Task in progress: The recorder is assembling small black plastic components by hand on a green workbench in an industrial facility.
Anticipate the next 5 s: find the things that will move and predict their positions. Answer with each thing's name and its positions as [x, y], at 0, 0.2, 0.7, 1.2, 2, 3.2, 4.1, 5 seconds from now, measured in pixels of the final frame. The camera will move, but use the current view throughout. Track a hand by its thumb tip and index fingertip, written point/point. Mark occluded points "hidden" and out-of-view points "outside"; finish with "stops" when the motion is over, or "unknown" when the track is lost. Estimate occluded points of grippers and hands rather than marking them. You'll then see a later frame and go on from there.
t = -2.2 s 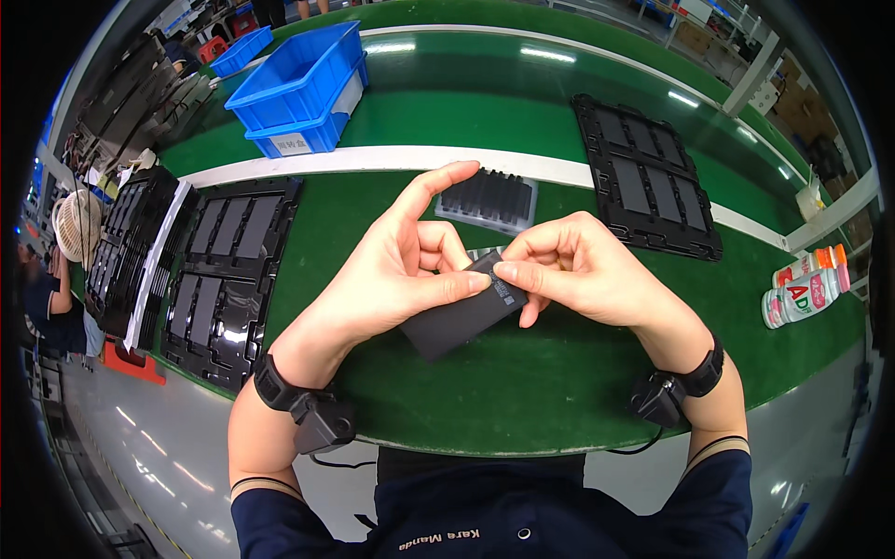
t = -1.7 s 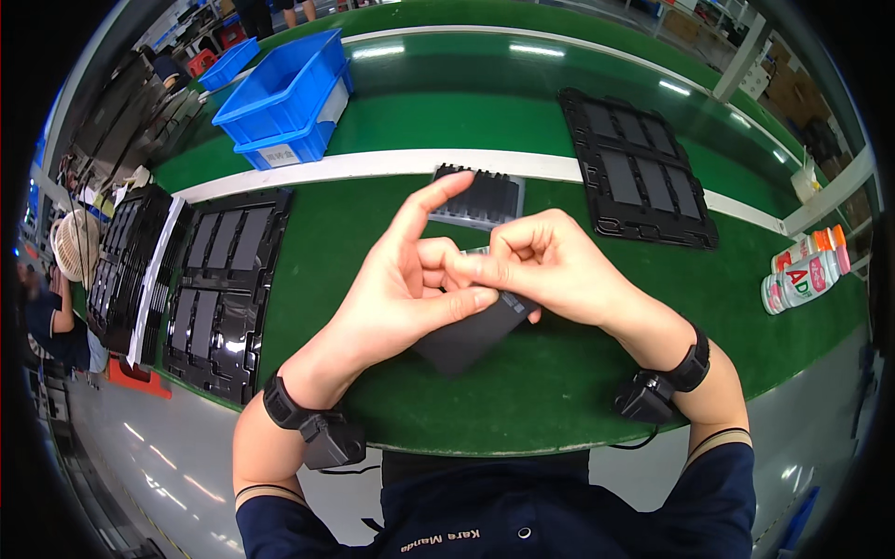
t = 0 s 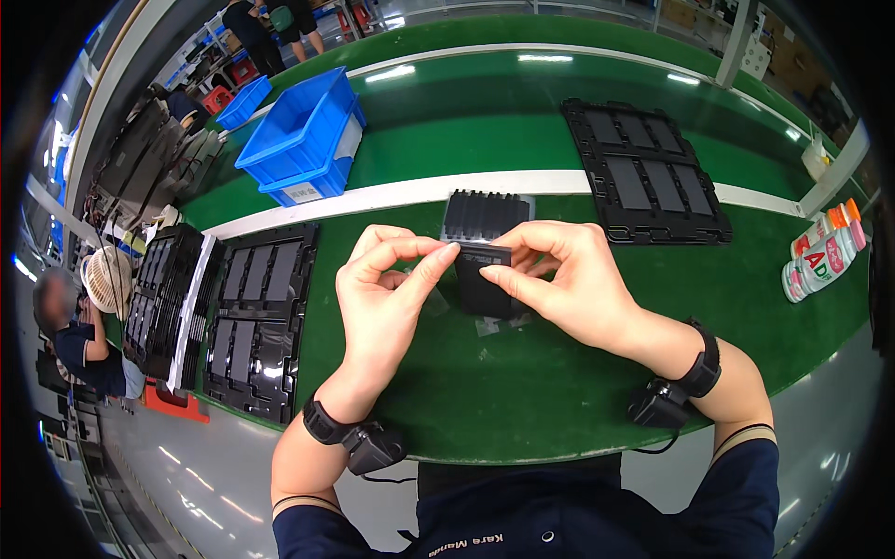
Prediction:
flat black rectangular component: [485, 279] [485, 281] [483, 287] [481, 291] [480, 306] [471, 289] [463, 269] [476, 268]
left hand: [447, 254]/[441, 244] [452, 253]/[447, 255] [448, 250]/[451, 257] [446, 250]/[438, 259] [487, 292]/[489, 270] [478, 294]/[483, 268] [458, 277]/[458, 255] [462, 275]/[471, 248]
right hand: [493, 270]/[497, 259] [497, 271]/[500, 260] [492, 274]/[500, 271] [489, 270]/[498, 269] [496, 260]/[490, 262] [495, 281]/[498, 257] [478, 269]/[465, 243] [508, 249]/[481, 230]

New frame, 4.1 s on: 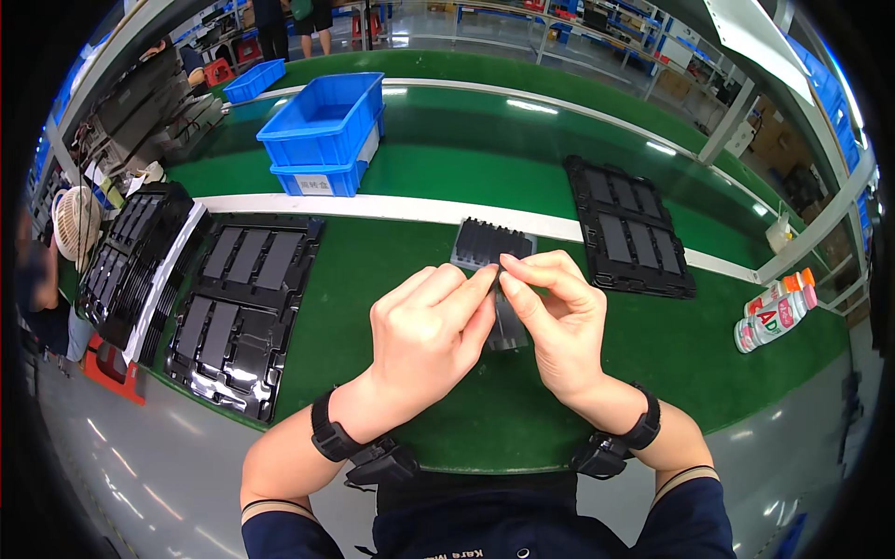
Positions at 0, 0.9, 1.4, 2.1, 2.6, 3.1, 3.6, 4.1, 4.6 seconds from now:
flat black rectangular component: [492, 286] [502, 287] [505, 290] [500, 284] [497, 293] [497, 296] [482, 299] [497, 310] [500, 326]
left hand: [483, 293]/[491, 273] [484, 292]/[502, 270] [485, 296]/[502, 274] [485, 292]/[497, 272] [486, 296]/[499, 274] [485, 300]/[503, 277] [493, 299]/[500, 274] [501, 305]/[506, 284] [509, 314]/[512, 292]
right hand: [507, 288]/[502, 263] [537, 275]/[511, 255] [538, 278]/[513, 266] [528, 290]/[528, 260] [515, 294]/[515, 264] [513, 298]/[514, 266] [523, 283]/[507, 260] [518, 285]/[506, 270] [521, 281]/[506, 275]

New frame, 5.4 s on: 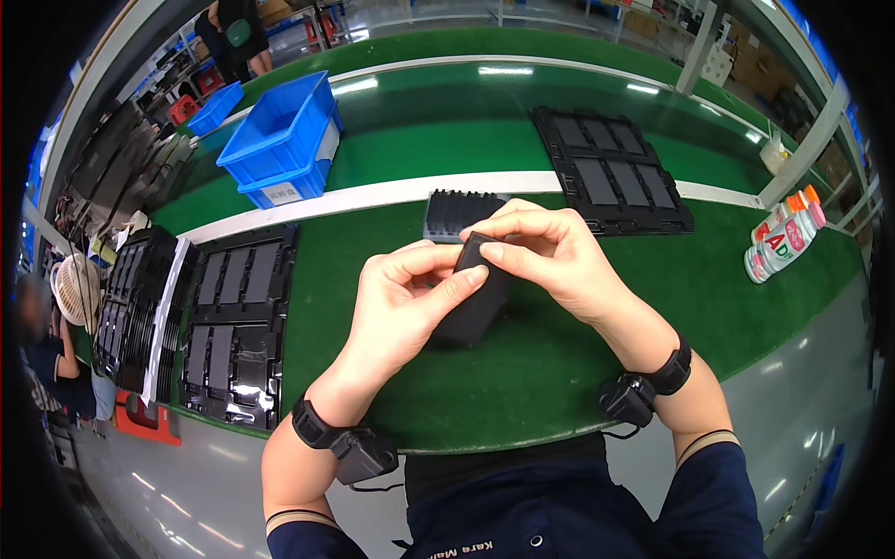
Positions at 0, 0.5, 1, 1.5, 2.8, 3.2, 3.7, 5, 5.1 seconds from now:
flat black rectangular component: [474, 293] [453, 274] [465, 264] [476, 253] [458, 278] [461, 229] [454, 238] [417, 253] [422, 257]
small white wad: hidden hidden hidden [473, 224] hidden [514, 221] [463, 233] hidden hidden
left hand: [481, 276]/[482, 257] [459, 267]/[459, 241] [461, 267]/[467, 242] [452, 266]/[464, 242] [444, 245]/[449, 241] [454, 255]/[450, 236] [457, 260]/[455, 242] [418, 242]/[413, 214] [421, 245]/[417, 215]
right hand: [489, 256]/[472, 240] [483, 260]/[478, 232] [489, 263]/[486, 235] [504, 231]/[479, 227] [478, 268]/[471, 244] [490, 236]/[491, 216] [478, 239]/[465, 225] [446, 230]/[441, 232] [449, 231]/[445, 230]

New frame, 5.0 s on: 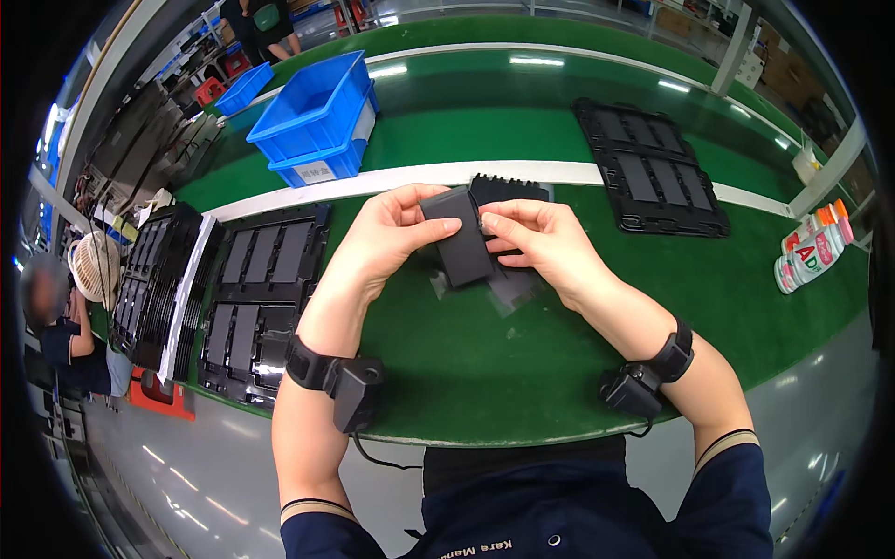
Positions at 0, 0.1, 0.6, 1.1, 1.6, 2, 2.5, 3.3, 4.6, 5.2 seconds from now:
flat black rectangular component: [457, 238] [463, 242] [469, 249] [469, 244] [470, 241] [468, 233] [473, 243] [470, 248] [493, 242] [499, 216]
left hand: [459, 227]/[454, 197] [463, 230]/[458, 199] [474, 227]/[473, 203] [471, 221]/[469, 199] [469, 214]/[466, 194] [466, 205]/[464, 192] [470, 213]/[462, 203] [475, 221]/[467, 209] [485, 218]/[486, 202] [475, 215]/[477, 182]
right hand: [489, 216]/[481, 218] [493, 217]/[486, 216] [502, 231]/[495, 220] [503, 221]/[491, 219] [496, 238]/[495, 221] [524, 192]/[508, 210] [505, 222]/[505, 232] [499, 232]/[500, 239] [512, 224]/[512, 200] [524, 220]/[554, 178]

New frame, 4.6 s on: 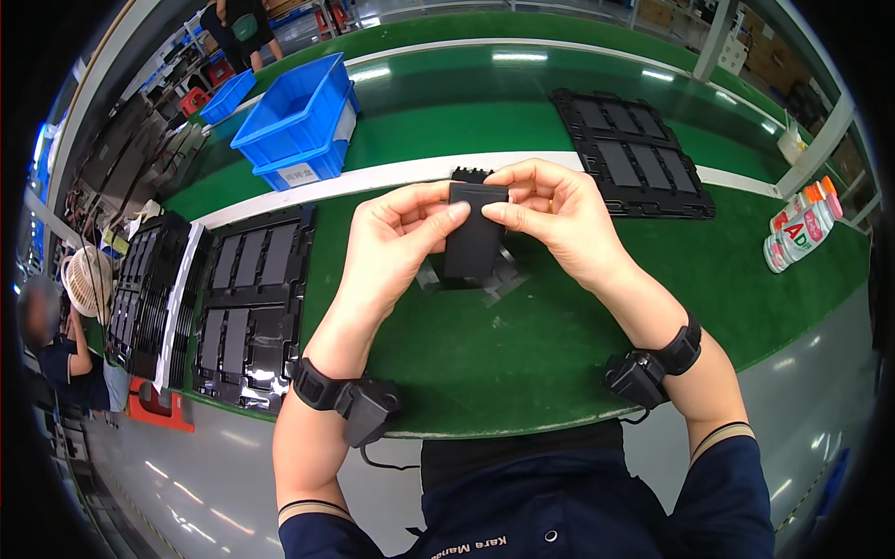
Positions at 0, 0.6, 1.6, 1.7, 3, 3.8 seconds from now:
flat black rectangular component: [473, 232] [476, 205] [469, 230] [468, 230] [463, 225] [455, 218]
left hand: [462, 209]/[463, 193] [453, 206]/[452, 173] [460, 212]/[458, 175] [460, 212]/[457, 176] [459, 219]/[456, 187] [452, 212]/[448, 176]
right hand: [490, 212]/[489, 190] [501, 208]/[528, 164] [490, 221]/[476, 182] [490, 220]/[478, 181] [501, 191]/[488, 187] [507, 188]/[491, 177]

